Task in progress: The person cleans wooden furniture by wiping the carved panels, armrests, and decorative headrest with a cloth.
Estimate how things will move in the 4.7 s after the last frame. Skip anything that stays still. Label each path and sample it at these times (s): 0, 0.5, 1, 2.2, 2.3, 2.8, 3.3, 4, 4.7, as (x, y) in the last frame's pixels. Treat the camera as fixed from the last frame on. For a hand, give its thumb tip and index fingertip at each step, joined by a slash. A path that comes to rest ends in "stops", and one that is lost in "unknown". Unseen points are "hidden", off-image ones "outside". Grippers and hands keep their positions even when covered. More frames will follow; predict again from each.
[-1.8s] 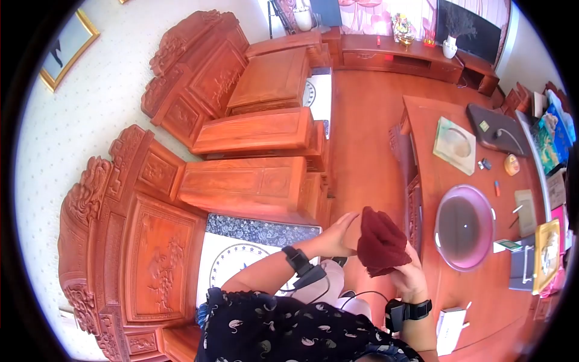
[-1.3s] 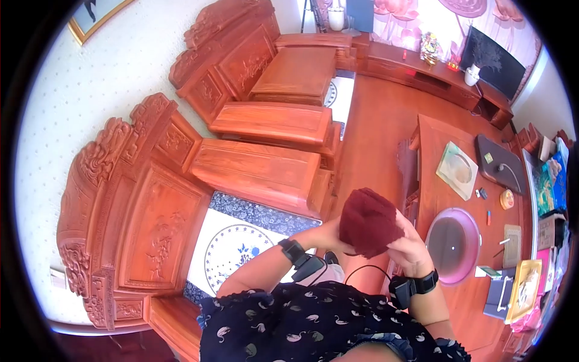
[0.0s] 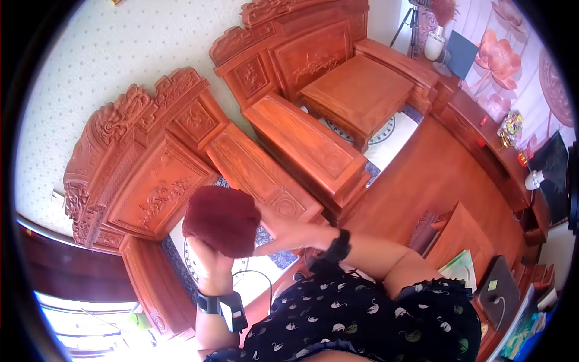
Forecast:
dark red cleaning cloth: (223, 220) (246, 230) (187, 267) (188, 239) (191, 234) (187, 211) (197, 195) (171, 211) (172, 213)
left hand: (193, 216)/(205, 200) (236, 256)/(240, 249) (185, 272)/(182, 253) (165, 275)/(166, 276) (162, 284)/(160, 282) (160, 293)/(144, 293) (152, 283)/(137, 281) stops
right hand: (255, 253)/(243, 206) (250, 214)/(238, 212) (178, 256)/(179, 251) (186, 228)/(184, 233) (188, 223)/(187, 228) (183, 204)/(185, 207) (195, 192)/(195, 194) (170, 209)/(169, 208) (171, 209)/(170, 209)

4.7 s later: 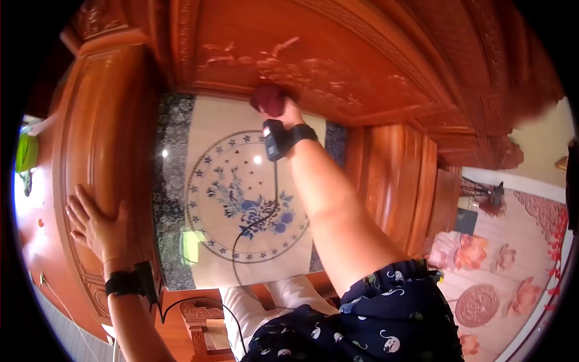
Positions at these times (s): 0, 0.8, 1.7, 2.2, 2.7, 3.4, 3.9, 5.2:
dark red cleaning cloth: (269, 100) (279, 110) (177, 102) (161, 92) (275, 144) hidden hidden hidden
left hand: (113, 203)/(75, 184) (111, 208)/(75, 186) (116, 210)/(73, 190) (115, 210)/(71, 190) (115, 212)/(69, 195) (114, 226)/(71, 194) (121, 234)/(73, 193) (118, 231)/(77, 192)
right hand: (276, 93)/(275, 91) (287, 105)/(278, 101) (192, 105)/(183, 99) (186, 103)/(178, 95) (278, 126)/(271, 118) unknown

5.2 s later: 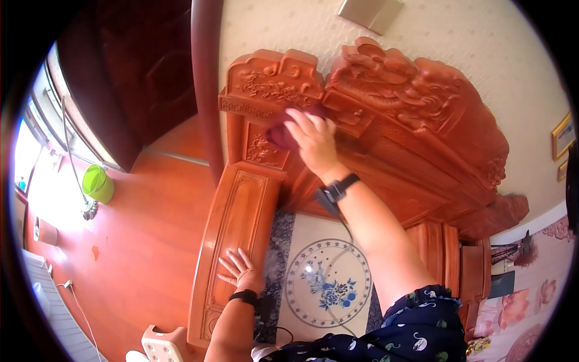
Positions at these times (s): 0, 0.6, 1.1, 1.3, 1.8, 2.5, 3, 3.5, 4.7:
dark red cleaning cloth: (291, 129) (270, 128) (260, 133) (218, 133) (278, 158) (237, 149) (246, 181) (251, 176) (273, 194)
right hand: (297, 134)/(289, 125) (283, 138)/(276, 131) (264, 140)/(257, 136) (221, 139)/(215, 133) (289, 159)/(280, 148) (241, 150)/(236, 142) (250, 182)/(250, 185) (260, 177)/(259, 174) (283, 191)/(280, 183)

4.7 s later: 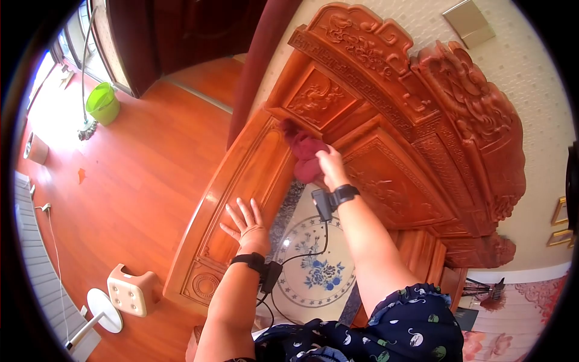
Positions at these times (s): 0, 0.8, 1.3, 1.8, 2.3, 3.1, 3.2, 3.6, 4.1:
dark red cleaning cloth: (306, 152) (279, 128) (301, 140) (292, 129) (316, 164) (328, 262) (325, 268) (287, 303) (86, 300)
right hand: (318, 152)/(315, 143) (286, 128)/(289, 127) (319, 134)/(310, 134) (300, 131)/(299, 130) (339, 155)/(321, 153) (357, 249)/(337, 241) (353, 256)/(333, 247) (323, 297)/(299, 283) (96, 310)/(91, 292)

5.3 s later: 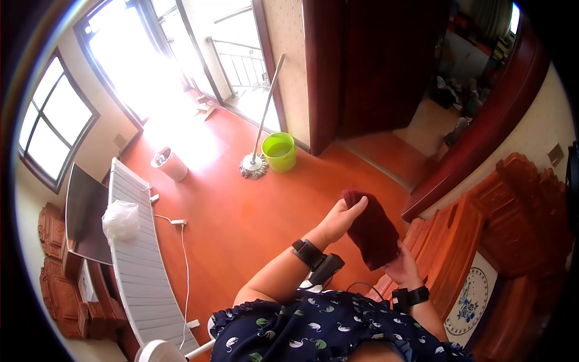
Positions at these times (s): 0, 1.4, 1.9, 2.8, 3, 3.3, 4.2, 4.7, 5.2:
dark red cleaning cloth: (372, 230) (470, 191) (482, 214) (486, 213) (485, 211) (486, 213) (486, 213) (482, 214) (480, 212)
left hand: (366, 199)/(374, 205) (463, 176)/(461, 178) (508, 156)/(515, 146) (525, 167)/(533, 164) unknown
right hand: (399, 240)/(386, 236) (478, 194)/(471, 191) (496, 217)/(495, 218) (493, 209)/(490, 214) (493, 211)/(491, 212) (492, 213)/(492, 212) (492, 213)/(490, 215) (492, 216)/(489, 218) (486, 213)/(485, 212)

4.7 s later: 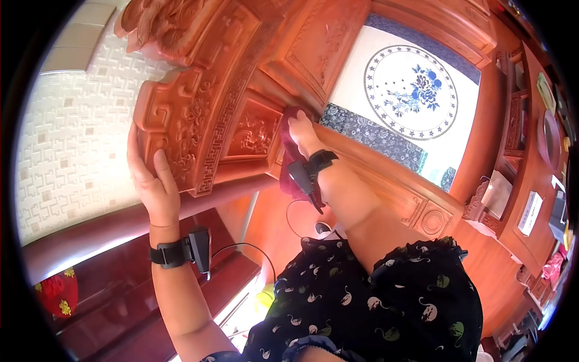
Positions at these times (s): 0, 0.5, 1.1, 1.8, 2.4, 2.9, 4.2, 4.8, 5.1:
dark red cleaning cloth: (290, 145) (288, 150) (291, 144) (289, 161) (294, 157) (283, 169) (272, 167) (268, 171) (279, 172)
right hand: (289, 119)/(293, 115) (286, 136)/(284, 131) (282, 137)/(286, 129) (286, 151)/(286, 142) (271, 167)/(272, 162) (277, 164)/(273, 164) (261, 169)/(256, 158) (270, 175)/(266, 165) (280, 172)/(281, 164)

